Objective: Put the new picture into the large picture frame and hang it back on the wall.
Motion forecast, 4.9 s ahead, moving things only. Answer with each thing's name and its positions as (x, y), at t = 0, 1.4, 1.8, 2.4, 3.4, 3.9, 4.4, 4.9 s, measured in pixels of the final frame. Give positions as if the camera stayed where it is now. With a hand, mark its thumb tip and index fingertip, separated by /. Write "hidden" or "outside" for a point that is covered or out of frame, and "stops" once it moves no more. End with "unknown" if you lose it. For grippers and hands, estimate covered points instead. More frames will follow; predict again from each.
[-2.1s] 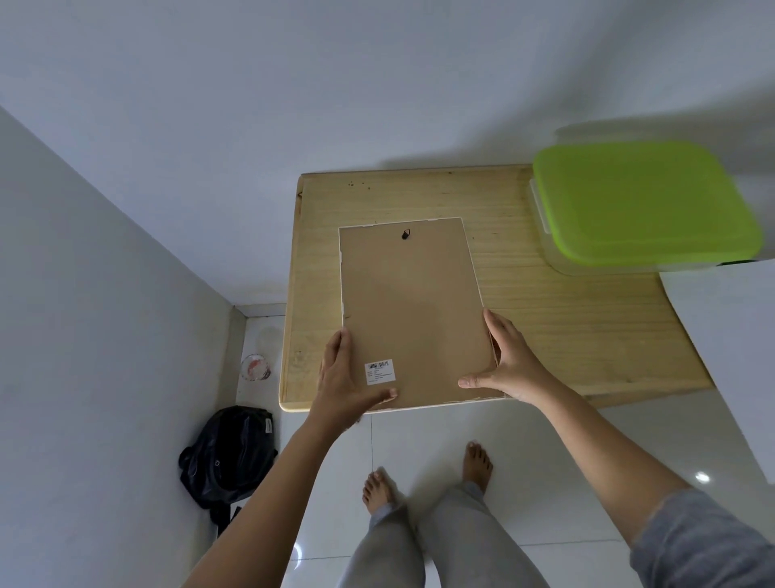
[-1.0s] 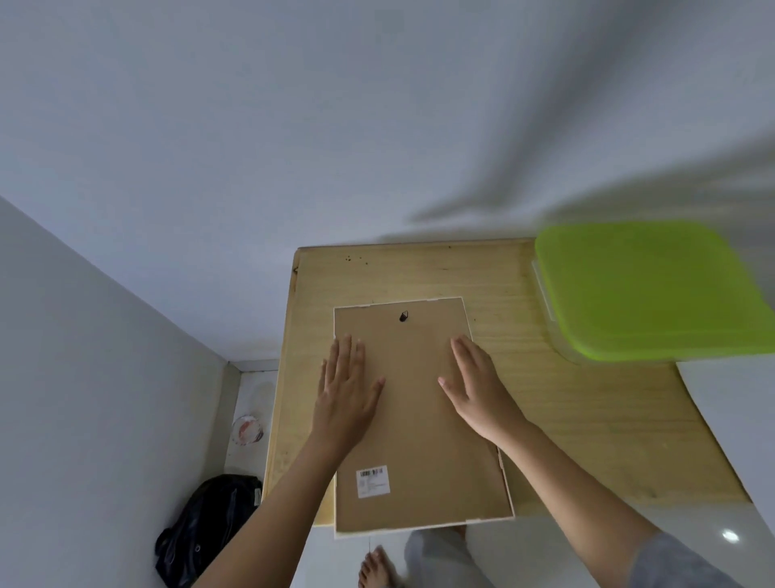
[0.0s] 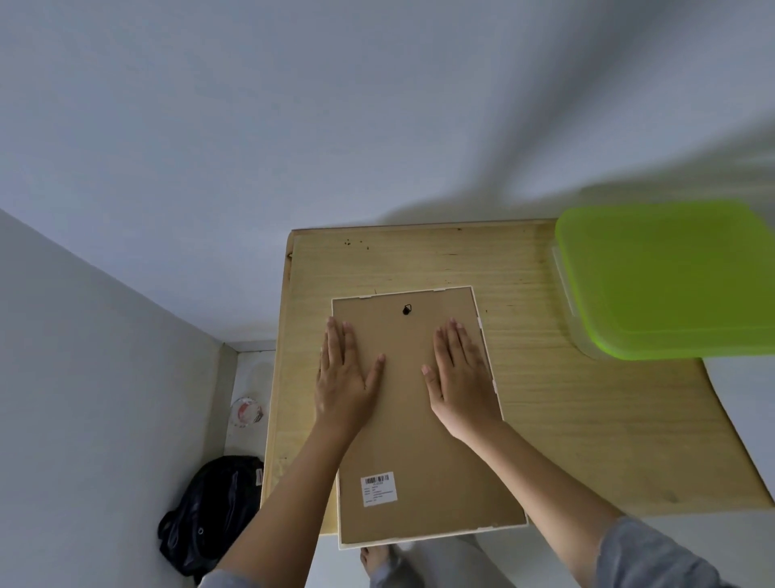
large white picture frame: (418, 407) (418, 417) (418, 416) (420, 417) (490, 313) (339, 357) (489, 222) outside
left hand: (384, 354)/(342, 319) (398, 465)/(346, 407) (398, 458)/(348, 404) (399, 458)/(340, 406) (497, 109)/(388, 29) (257, 196)/(200, 127) (292, 34)/outside unknown
right hand: (427, 364)/(440, 337) (479, 428)/(501, 388) (473, 422)/(497, 381) (476, 427)/(496, 385) (491, 310)/(498, 239) (346, 406)/(330, 338) (606, 161)/(636, 96) outside

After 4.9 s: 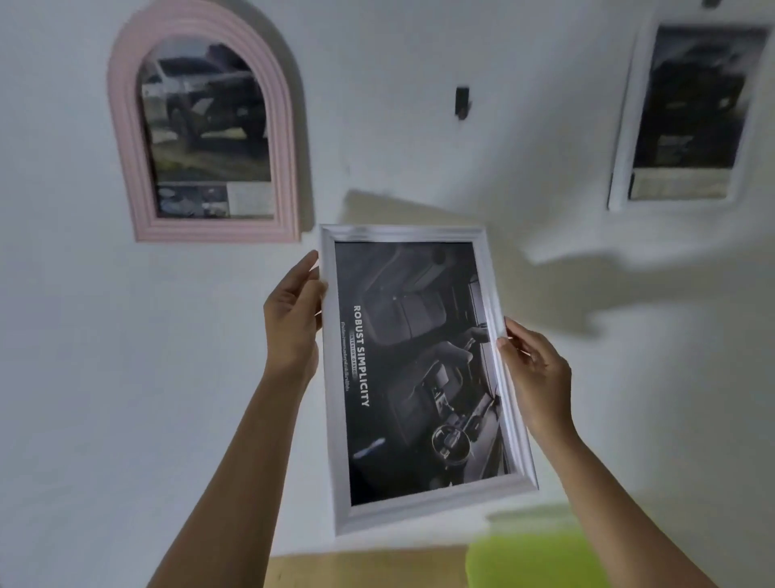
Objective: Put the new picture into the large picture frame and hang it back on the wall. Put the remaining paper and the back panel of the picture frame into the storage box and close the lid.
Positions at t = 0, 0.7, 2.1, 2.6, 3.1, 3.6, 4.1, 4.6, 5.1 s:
large white picture frame: (420, 369) (440, 224) (450, 259) (462, 350) stops
green plastic lid: (539, 566) (539, 566) (539, 566) (539, 566) (539, 566) outside outside outside outside
left hand: (321, 280)/(321, 255) (352, 139)/(345, 112) (378, 248)/(356, 214) (369, 257)/(341, 224) (499, 485)/(489, 448) outside outside outside outside
right hand: (499, 343)/(503, 319) (524, 214)/(539, 189) (525, 279)/(535, 253) (534, 285)/(540, 260) (627, 485)/(621, 450) outside outside outside outside

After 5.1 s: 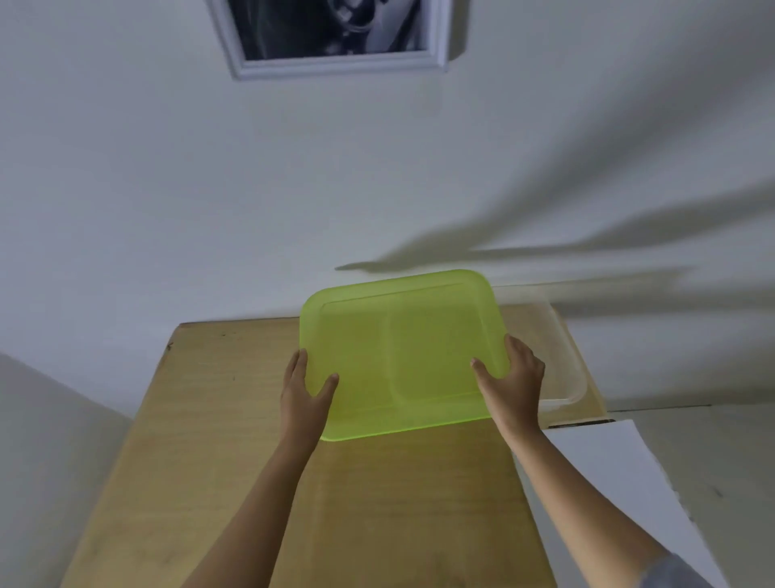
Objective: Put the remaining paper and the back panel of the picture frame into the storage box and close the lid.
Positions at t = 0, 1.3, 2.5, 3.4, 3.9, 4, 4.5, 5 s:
green plastic lid: (403, 353) (222, 468) stops
white paper sheets: (624, 503) (624, 503) (634, 574) (682, 484) (495, 331) (491, 332) (487, 346) (475, 363)
left hand: (334, 375)/(302, 348) (183, 478)/(167, 446) (507, 483)/(495, 451) (518, 424)/(519, 403) (402, 349)/(397, 330) (404, 353)/(399, 334) (415, 371)/(397, 347) (452, 370)/(426, 336)
right hand: (475, 360)/(506, 336) (331, 449)/(347, 414) outside outside (578, 299)/(586, 284) (566, 299)/(573, 284) (539, 309)/(542, 285) (503, 355)/(509, 325)

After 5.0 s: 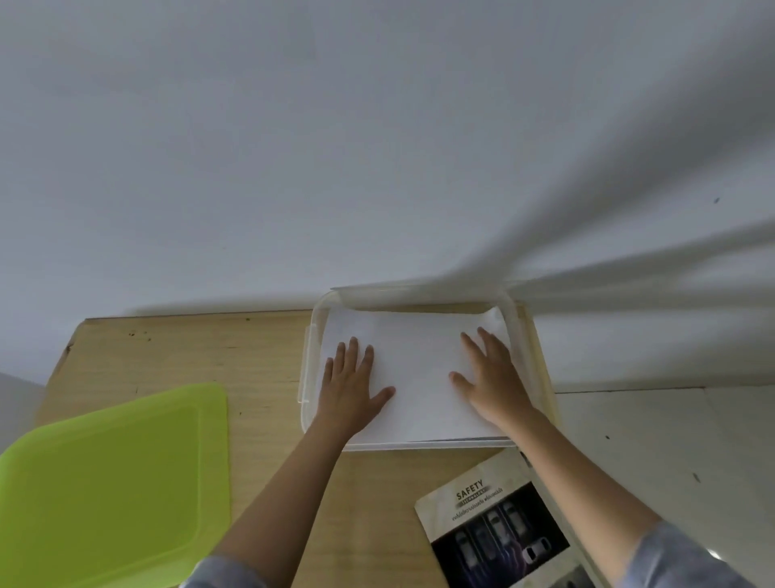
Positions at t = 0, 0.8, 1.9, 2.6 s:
printed car brochure pages: (506, 539) (506, 539) (543, 553) (425, 357)
left hand: (391, 383)/(366, 339) (436, 455)/(428, 416) (512, 573)/(458, 506) (361, 397)/(339, 354)
right hand: (453, 367)/(465, 329) (581, 438)/(583, 401) outside/(646, 550) (470, 322)/(455, 286)

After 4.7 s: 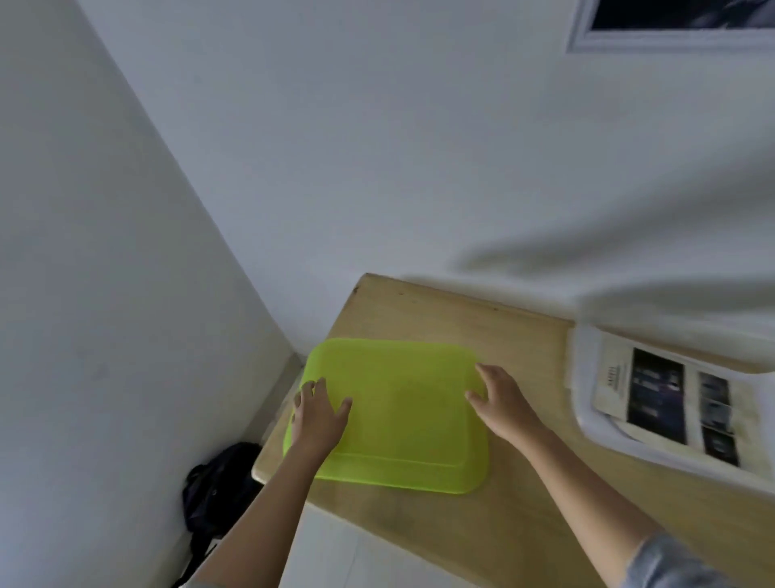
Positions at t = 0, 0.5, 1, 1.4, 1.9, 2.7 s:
green plastic lid: (394, 412) (370, 413) (566, 358) (746, 398) (744, 395) (737, 400)
left hand: (348, 394)/(319, 375) (320, 418)/(290, 393) (478, 358)/(443, 326) (631, 391)/(582, 355) (628, 389)/(575, 348) (621, 390)/(571, 348)
right hand: (467, 388)/(477, 361) (446, 422)/(467, 409) (651, 382)/(679, 365) outside outside outside

